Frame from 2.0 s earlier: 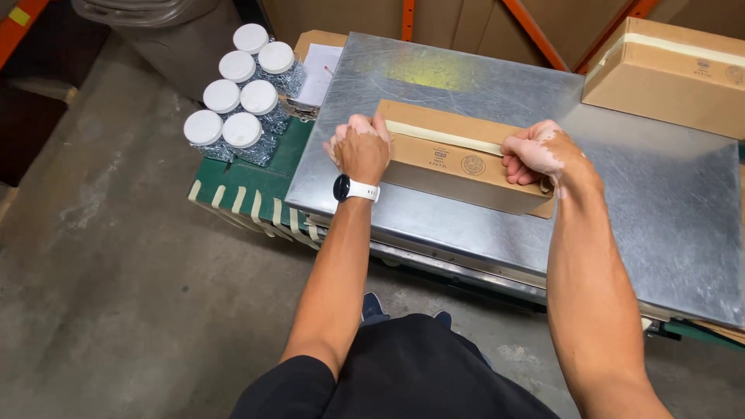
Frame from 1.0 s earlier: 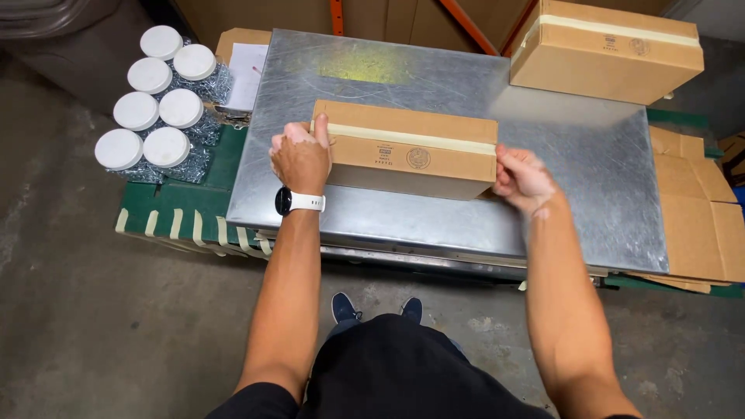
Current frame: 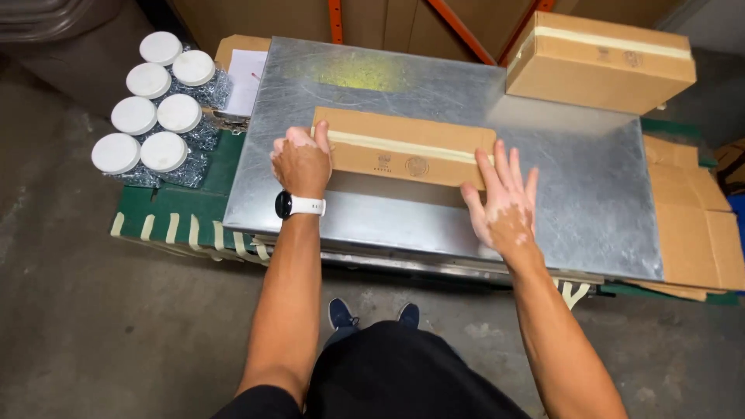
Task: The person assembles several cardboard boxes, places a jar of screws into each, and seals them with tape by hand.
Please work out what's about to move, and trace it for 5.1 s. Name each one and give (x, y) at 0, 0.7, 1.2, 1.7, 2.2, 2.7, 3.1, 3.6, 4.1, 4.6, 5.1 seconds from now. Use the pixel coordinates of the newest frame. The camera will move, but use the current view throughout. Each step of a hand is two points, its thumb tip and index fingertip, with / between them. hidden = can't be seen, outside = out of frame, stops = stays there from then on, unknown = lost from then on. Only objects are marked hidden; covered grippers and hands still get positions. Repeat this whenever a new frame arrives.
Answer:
long cardboard box: (403, 154) (406, 157) (388, 136) (355, 153) (335, 155) (348, 160) (355, 158) (344, 171) (334, 158) (335, 144) (332, 155)
white-lidded jar of screws: (172, 159) (172, 159) (172, 159) (172, 159) (172, 159) (172, 159) (183, 159) (237, 91) (327, 152) (319, 156) hidden
left hand: (319, 121)/(306, 135) (353, 124)/(315, 138) (280, 119)/(284, 131) (245, 140)/(237, 160) (241, 138)/(237, 149) (198, 142)/(178, 115) (213, 173)/(168, 141) (203, 97)/(193, 64) (325, 157)/(296, 146) (283, 185)/(260, 157) (280, 154)/(254, 112)
right hand: (459, 179)/(476, 148) (463, 141)/(498, 127) (455, 168)/(468, 178) (389, 140)/(390, 149) (338, 221)/(335, 110) (361, 216)/(346, 113) (378, 218)/(361, 115) (348, 211)/(352, 103) (342, 211)/(360, 107) (388, 189)/(407, 152) (390, 163)/(398, 128)

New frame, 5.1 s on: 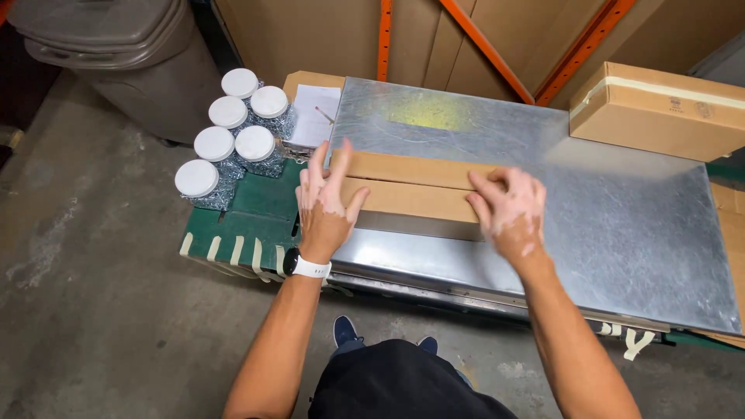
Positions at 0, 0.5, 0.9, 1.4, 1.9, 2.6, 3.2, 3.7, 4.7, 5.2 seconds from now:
long cardboard box: (413, 194) (421, 196) (415, 194) (417, 193) (441, 197) (423, 196) (415, 195) stops
strip of masking tape: hidden hidden (324, 284) (361, 300) (385, 192) (398, 172) (389, 181) (391, 181) (423, 182) (419, 183)
left hand: (366, 193)/(349, 154) (288, 245)/(291, 242) (324, 281)/(322, 281) (375, 257)/(374, 249) (366, 146)/(362, 146) (332, 152)/(324, 161) (324, 170)/(319, 179) (324, 169)/(295, 174) (341, 163)/(319, 179) (341, 162)/(321, 178)
right hand: (465, 203)/(476, 171) (394, 212)/(397, 179) (394, 206)/(398, 175) (395, 192)/(394, 188) (372, 192)/(381, 201) (455, 180)/(463, 197) (454, 188)/(459, 203) (451, 186)/(458, 201) (498, 187)/(511, 204) (506, 182)/(500, 211)

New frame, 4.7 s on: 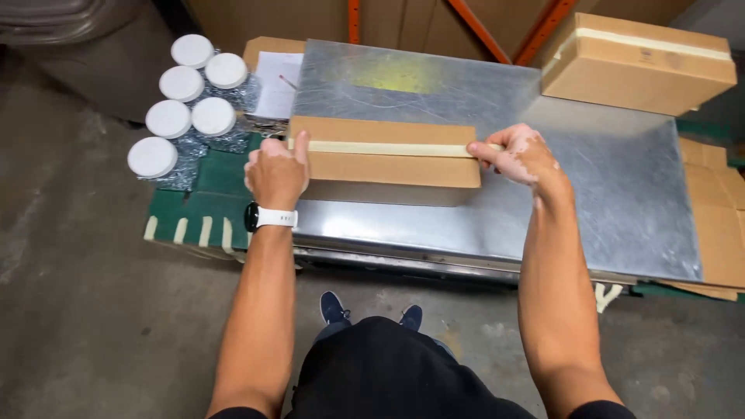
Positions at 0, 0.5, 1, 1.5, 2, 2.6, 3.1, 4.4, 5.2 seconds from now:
long cardboard box: (387, 161) (384, 160) (385, 160) (384, 162) (387, 160) (385, 161) (433, 99) (493, 41) (498, 44)
strip of masking tape: (390, 149) (386, 151) (391, 151) (384, 153) (387, 151) (385, 152) (434, 95) (497, 21) (502, 22)
left hand: (305, 133)/(284, 152) (304, 133)/(286, 152) (308, 136)/(287, 155) (317, 133)/(288, 154) (322, 134)/(300, 153) (300, 147)/(289, 153) (368, 93)/(357, 94) (443, 68)/(409, 42) (740, 380)/(699, 376)
right hand: (469, 150)/(482, 167) (477, 145)/(472, 175) (339, 179)/(349, 151) (452, 172)/(451, 157) (452, 147)/(484, 136) (467, 161)/(471, 168) (516, 107)/(522, 101) (556, 75)/(577, 47) outside

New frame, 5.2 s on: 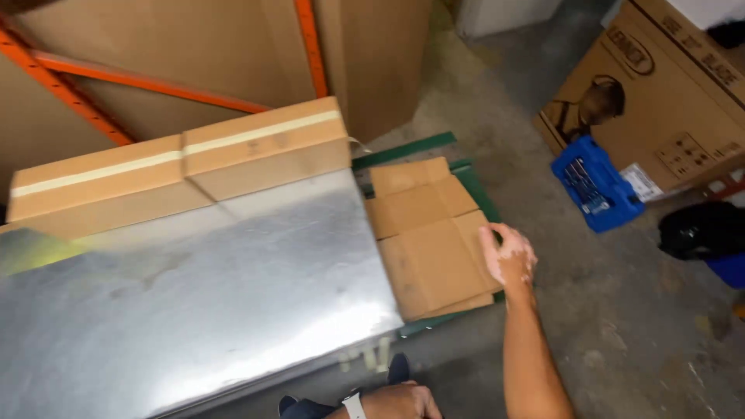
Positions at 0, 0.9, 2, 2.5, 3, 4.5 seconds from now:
small cardboard box: (433, 239) (446, 218) outside outside outside (54, 366)
left hand: outside (407, 347)/(402, 334) outside outside outside outside
right hand: (482, 228)/(489, 224) (481, 219)/(472, 199) outside outside outside outside

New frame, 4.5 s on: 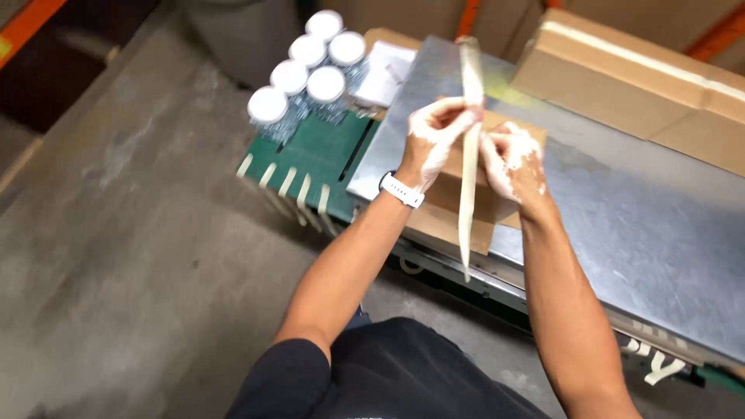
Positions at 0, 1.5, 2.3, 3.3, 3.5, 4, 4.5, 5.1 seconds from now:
small cardboard box: (477, 180) (477, 168) (476, 167) (476, 167) (476, 167) (478, 170) (485, 130) (464, 141)
strip of masking tape: (470, 157) (464, 135) (477, 138) (494, 145) (497, 145) (495, 142) (478, 153) hidden
left hand: (479, 113)/(478, 102) (421, 123)/(418, 131) (449, 113)/(423, 126) (444, 119)/(425, 134) (444, 120)/(424, 136) (446, 118)/(430, 145) (436, 88)/(435, 103) (409, 130)/(403, 116)
right hand: (475, 139)/(471, 145) (515, 155)/(522, 167) (511, 157)/(520, 167) (553, 160)/(561, 168) (451, 161)/(463, 134) (543, 159)/(565, 146) (528, 141)/(553, 144) (498, 163)/(498, 175)

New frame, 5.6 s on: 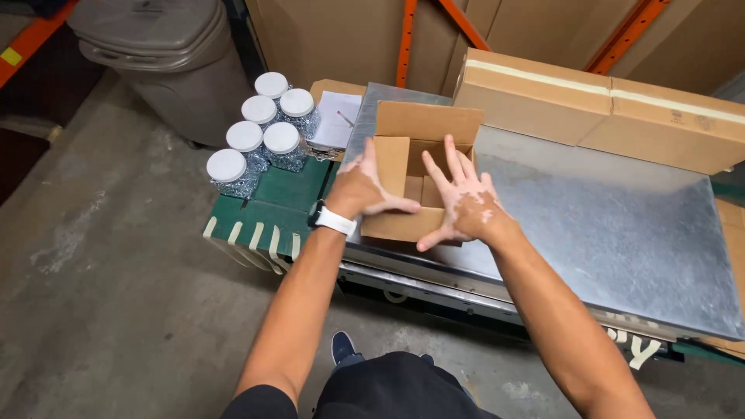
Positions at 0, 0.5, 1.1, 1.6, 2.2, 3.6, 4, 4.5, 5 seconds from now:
small cardboard box: (421, 177) (427, 191) (427, 193) (413, 185) (416, 188) (430, 183) (426, 183) (413, 182) (436, 184)
white-lidded jar of screws: (234, 173) (234, 173) (234, 173) (236, 168) (431, 177) hidden hidden hidden hidden
strip of masking tape: (296, 247) (296, 247) (296, 247) (296, 247) (296, 247) (296, 247) (296, 247) (293, 248) (387, 167)
left hand: (418, 204)/(374, 145) (366, 171)/(358, 165) (264, 159)/(226, 144) (248, 161)/(215, 153) (435, 130)/(429, 136) (394, 175)/(386, 141) (308, 212)/(314, 202) (296, 251)/(296, 254) (393, 162)/(392, 151)
right hand: (418, 252)/(427, 153) (422, 241)/(422, 144) (435, 237)/(437, 150) (429, 227)/(425, 142) (418, 226)/(480, 123) (433, 199)/(452, 165) (391, 207)/(408, 166) (388, 199)/(406, 165) (429, 174)/(418, 173)

